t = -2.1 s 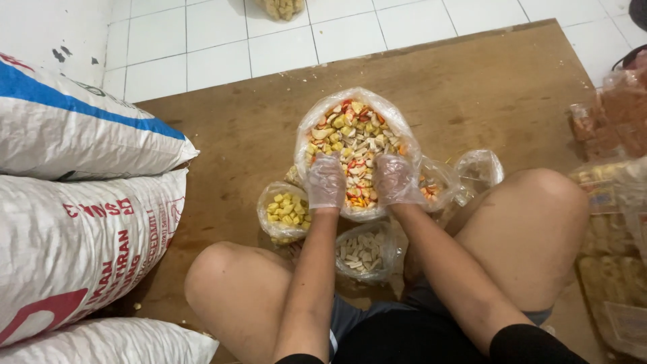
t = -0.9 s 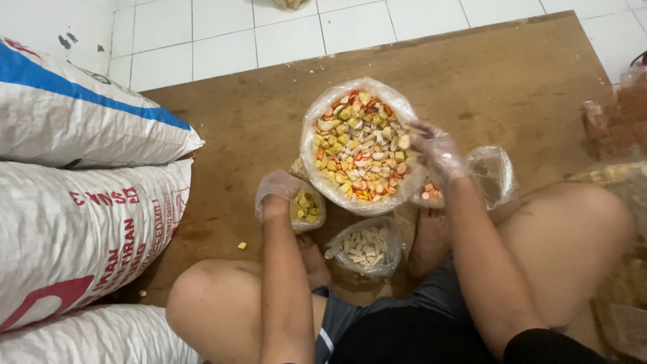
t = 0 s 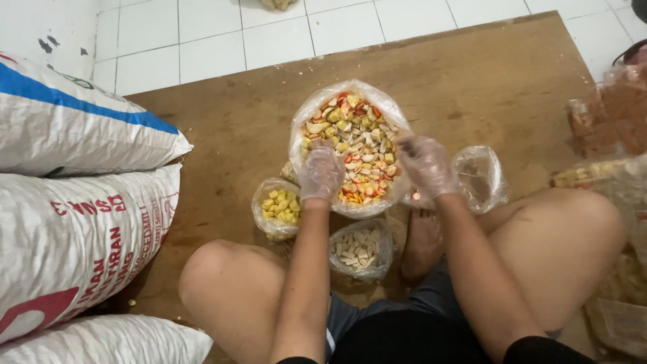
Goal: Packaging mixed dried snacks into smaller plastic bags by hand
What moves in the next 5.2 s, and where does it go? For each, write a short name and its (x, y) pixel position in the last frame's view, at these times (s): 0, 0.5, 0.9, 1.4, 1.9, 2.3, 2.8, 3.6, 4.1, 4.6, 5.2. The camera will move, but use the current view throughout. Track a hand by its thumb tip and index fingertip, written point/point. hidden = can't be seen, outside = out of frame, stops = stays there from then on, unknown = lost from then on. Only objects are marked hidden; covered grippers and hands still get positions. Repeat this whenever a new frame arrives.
left hand: (342, 163)/(331, 150) (333, 159)/(327, 160) (338, 158)/(334, 155) (271, 194)/(272, 198) (290, 158)/(292, 164) (347, 169)/(343, 166) (352, 162)/(346, 161) (362, 165)/(355, 162) (408, 149)/(409, 152) (419, 142)/(417, 133) (345, 152)/(350, 155)
right hand: (397, 157)/(394, 148) (371, 155)/(369, 159) (364, 162)/(362, 159) (296, 199)/(287, 192) (307, 197)/(296, 188) (389, 175)/(391, 179) (387, 172)/(388, 171) (383, 164)/(379, 156) (446, 137)/(447, 129) (454, 160)/(449, 153) (383, 159)/(383, 150)

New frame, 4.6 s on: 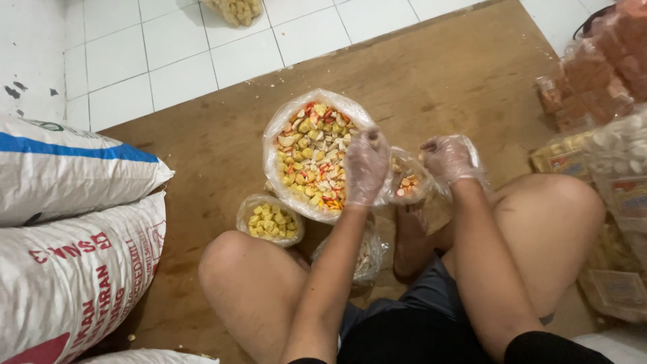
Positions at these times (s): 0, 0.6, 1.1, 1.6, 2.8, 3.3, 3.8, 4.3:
left hand: (384, 142)/(382, 133) (316, 160)/(322, 162) (322, 167)/(316, 165) (321, 168)/(321, 168) (273, 183)/(280, 182) (259, 190)/(261, 198) (309, 160)/(311, 163) (307, 168)/(301, 169)
right hand: (427, 153)/(422, 147) (354, 162)/(354, 153) (343, 180)/(347, 176) (338, 179)/(342, 172) (350, 148)/(350, 134) (403, 141)/(406, 138) (400, 145)/(401, 141) (344, 175)/(338, 161)

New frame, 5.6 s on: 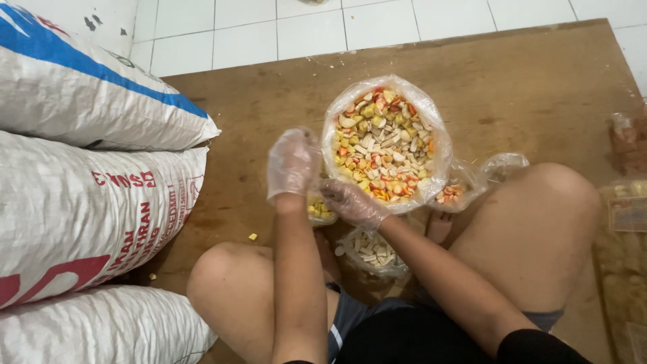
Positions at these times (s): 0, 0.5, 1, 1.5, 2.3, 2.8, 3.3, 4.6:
left hand: (315, 142)/(315, 147) (375, 162)/(370, 157) (363, 157)/(359, 151) (357, 161)/(353, 158) (368, 160)/(368, 158) (403, 223)/(392, 224) (369, 217)/(359, 208) (360, 169)/(365, 165)
right hand: (325, 204)/(314, 189) (382, 178)/(381, 175) (393, 170)/(396, 163) (378, 158)/(385, 143) (363, 159)/(359, 154) (372, 156)/(370, 153) (364, 164)/(361, 151) (386, 173)/(391, 161)

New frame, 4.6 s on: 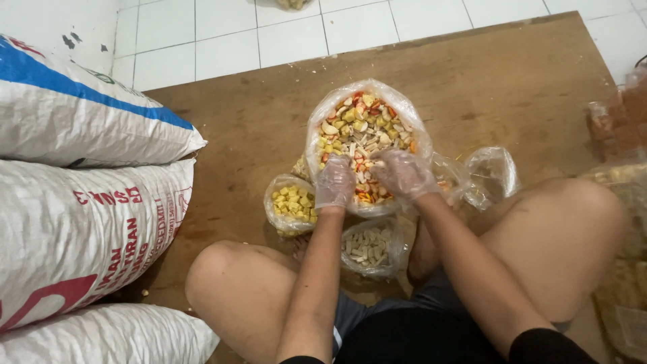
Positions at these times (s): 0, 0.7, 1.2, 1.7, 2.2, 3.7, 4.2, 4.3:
left hand: (347, 174)/(351, 170) (347, 163)/(346, 161) (359, 168)/(355, 167) (382, 153)/(376, 162) (393, 161)/(386, 161) (356, 154)/(357, 154) (371, 170)/(364, 157) (367, 171)/(366, 158)
right hand: (371, 177)/(376, 165) (354, 171)/(357, 167) (379, 153)/(381, 146) (384, 145)/(382, 134) (385, 147)/(384, 137) (369, 234)/(358, 229) (379, 171)/(384, 150) (375, 170)/(380, 146)

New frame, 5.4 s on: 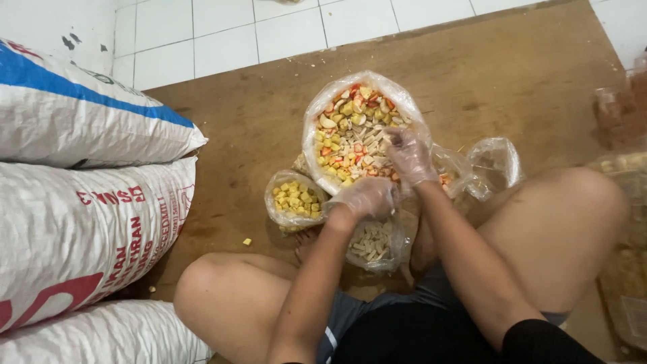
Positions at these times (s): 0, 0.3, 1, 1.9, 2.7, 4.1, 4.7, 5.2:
orange-and-white snack piece: hidden hidden hidden hidden (395, 156) (405, 142) (444, 126) (479, 130)
small orange snack piece: hidden hidden hidden hidden hidden (354, 137) (412, 139) hidden
left hand: (396, 210)/(391, 208) (390, 233)/(385, 226) (360, 162)/(355, 164) (355, 154)/(351, 157) (352, 162)/(352, 170) (361, 146)/(361, 135) (412, 148)/(418, 139) (444, 145)/(452, 135)
right hand: (388, 150)/(382, 133) (385, 154)/(379, 143) (379, 215)/(377, 211) (380, 182)/(386, 182) (392, 167)/(395, 165) (408, 151)/(409, 146) (442, 129)/(445, 127) (477, 132)/(480, 131)

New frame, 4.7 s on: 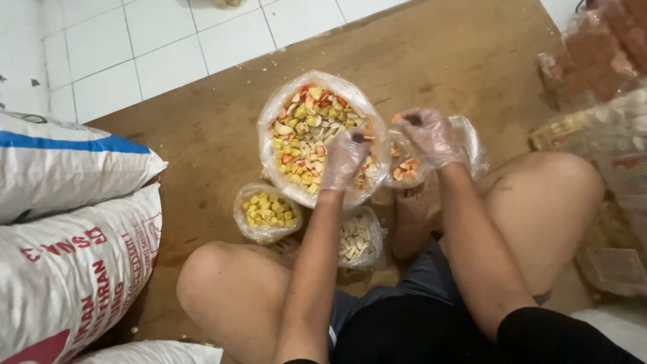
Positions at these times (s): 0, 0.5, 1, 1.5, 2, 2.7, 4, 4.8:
orange-and-white snack piece: (397, 119) (433, 118) hidden hidden hidden hidden hidden hidden
left hand: (371, 146)/(375, 136) (401, 138)/(408, 126) (332, 128)/(339, 117) (309, 168)/(309, 165) (318, 161)/(321, 162) (315, 154)/(313, 155) (408, 134)/(402, 127) (307, 148)/(309, 153)
right hand: (396, 124)/(399, 120) (431, 120)/(434, 118) (422, 137)/(422, 135) (350, 161)/(349, 153) (336, 169)/(337, 161) (335, 163)/(337, 163) (432, 120)/(435, 123) (361, 141)/(361, 135)

